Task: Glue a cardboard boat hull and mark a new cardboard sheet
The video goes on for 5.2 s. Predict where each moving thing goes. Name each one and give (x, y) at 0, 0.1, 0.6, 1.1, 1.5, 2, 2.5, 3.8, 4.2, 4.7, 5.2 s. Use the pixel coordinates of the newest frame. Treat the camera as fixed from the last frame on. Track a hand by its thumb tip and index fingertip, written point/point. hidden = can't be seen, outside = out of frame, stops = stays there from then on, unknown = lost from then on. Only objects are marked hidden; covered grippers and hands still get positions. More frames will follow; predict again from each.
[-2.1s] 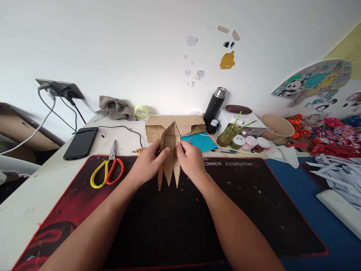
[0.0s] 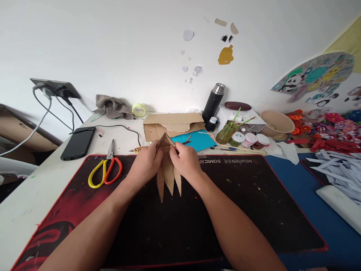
brown cardboard boat hull: (168, 164) (166, 164) (154, 148) (157, 147) (149, 132) (156, 135) (153, 153) (164, 168) (162, 173) stops
left hand: (159, 149)/(163, 151) (158, 148)/(161, 150) (146, 131)/(150, 131) (147, 142)/(160, 132) (130, 126)/(140, 122) (146, 142)/(151, 123) (157, 139)/(169, 140) (163, 153)/(163, 140) (163, 152)/(164, 144) (161, 151)/(161, 148) (160, 152)/(162, 148)
right hand: (171, 147)/(177, 155) (169, 146)/(174, 155) (166, 147)/(169, 157) (165, 147)/(160, 150) (179, 131)/(169, 139) (189, 128)/(179, 138) (187, 130)/(176, 141) (167, 144)/(170, 150) (166, 145)/(165, 147) (166, 147)/(168, 151) (167, 149)/(171, 155)

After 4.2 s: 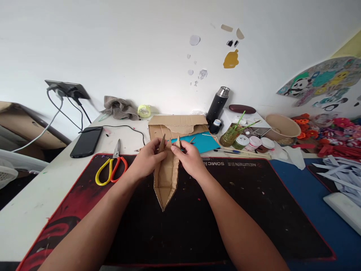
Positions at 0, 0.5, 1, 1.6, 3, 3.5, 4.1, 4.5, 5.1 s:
left hand: (167, 153)/(168, 145) (166, 152)/(166, 148) (165, 153)/(166, 149) (164, 151)/(165, 148) (169, 150)/(165, 157) (172, 150)/(168, 157) (167, 143)/(161, 156) (167, 143)/(163, 155) (167, 155)/(165, 154)
right hand: (171, 146)/(170, 148) (171, 148)/(172, 152) (171, 150)/(175, 156) (170, 150)/(169, 152) (175, 146)/(182, 155) (175, 145)/(184, 153) (173, 145)/(175, 149) (173, 145)/(174, 148) (170, 148)/(172, 152)

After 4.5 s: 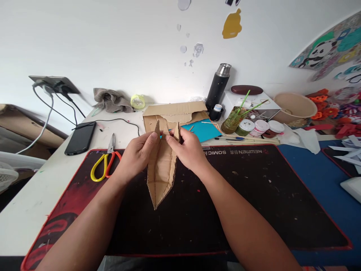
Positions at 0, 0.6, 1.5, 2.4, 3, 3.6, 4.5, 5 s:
left hand: (159, 134)/(157, 147) (161, 146)/(160, 146) (161, 152)/(165, 138) (161, 158)/(169, 128) (162, 136)/(162, 134) (161, 135)/(162, 136) (164, 140)/(162, 143) (165, 140)/(163, 144)
right hand: (167, 136)/(169, 139) (164, 139)/(167, 143) (166, 139)/(171, 144) (171, 134)/(177, 141) (166, 138)/(169, 141) (168, 133)/(170, 138) (170, 136)/(171, 141) (170, 136)/(173, 142)

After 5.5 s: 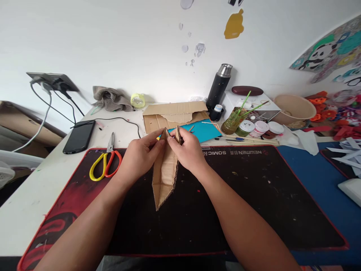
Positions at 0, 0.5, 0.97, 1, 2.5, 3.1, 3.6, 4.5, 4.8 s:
brown cardboard boat hull: (165, 169) (164, 175) (163, 177) (163, 177) (161, 170) (165, 164) (162, 169) (166, 165) (166, 162)
left hand: (165, 141)/(164, 130) (161, 134)/(160, 135) (162, 137)/(159, 136) (162, 137)/(160, 136) (158, 132)/(156, 135) (156, 129)/(153, 129) (152, 131)/(148, 137) (162, 135)/(156, 140) (162, 141)/(154, 152)
right hand: (169, 137)/(169, 139) (163, 138)/(165, 145) (161, 141)/(164, 148) (161, 141)/(164, 148) (160, 143)/(170, 151) (168, 136)/(178, 145) (163, 144)/(171, 150) (169, 137)/(178, 145) (170, 135)/(176, 143)

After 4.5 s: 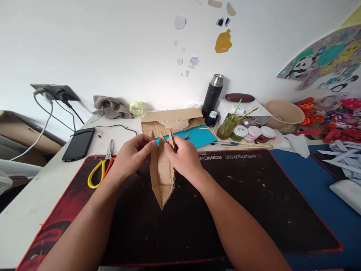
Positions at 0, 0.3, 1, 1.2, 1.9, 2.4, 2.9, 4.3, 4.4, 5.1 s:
brown cardboard boat hull: (162, 170) (163, 168) (160, 169) (161, 168) (162, 163) (161, 142) (164, 143) (103, 122) (98, 122) (126, 127)
yellow hot glue gun: (145, 157) (145, 157) (145, 157) (145, 157) (145, 157) (145, 157) (145, 157) (141, 150) (141, 147) (167, 130)
left hand: (159, 141)/(154, 147) (159, 147)/(151, 158) (157, 145)/(152, 154) (156, 145)/(149, 155) (162, 150)/(157, 151) (153, 144)/(159, 139) (151, 142)/(158, 136) (92, 122)/(94, 115) (91, 121)/(93, 116) (117, 127)/(121, 122)
right hand: (166, 143)/(174, 150) (167, 141)/(172, 149) (165, 141)/(167, 146) (164, 141)/(166, 145) (165, 138)/(166, 137) (165, 138)/(166, 139) (164, 144)/(163, 137) (147, 158)/(155, 156) (146, 150)/(155, 152) (169, 134)/(170, 140)

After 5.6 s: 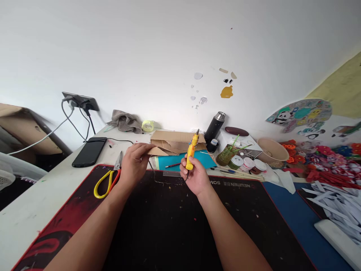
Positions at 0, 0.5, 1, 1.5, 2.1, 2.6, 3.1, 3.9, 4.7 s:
brown cardboard boat hull: (157, 151) (158, 156) (156, 162) (146, 168) stops
yellow hot glue gun: (192, 151) (186, 152) (190, 156) (180, 162) (176, 163) (178, 163) (178, 165) (174, 166) (174, 166)
left hand: (146, 153)/(155, 147) (147, 154)/(157, 149) (148, 153)/(159, 153) (151, 153)/(152, 161) stops
right hand: (188, 156)/(188, 159) (185, 157)/(179, 158) (187, 156)/(179, 157) (184, 162)/(175, 172) (182, 163)/(168, 170) (184, 163)/(168, 171) (179, 163)/(167, 172) (172, 166)/(172, 180) (170, 166)/(172, 181)

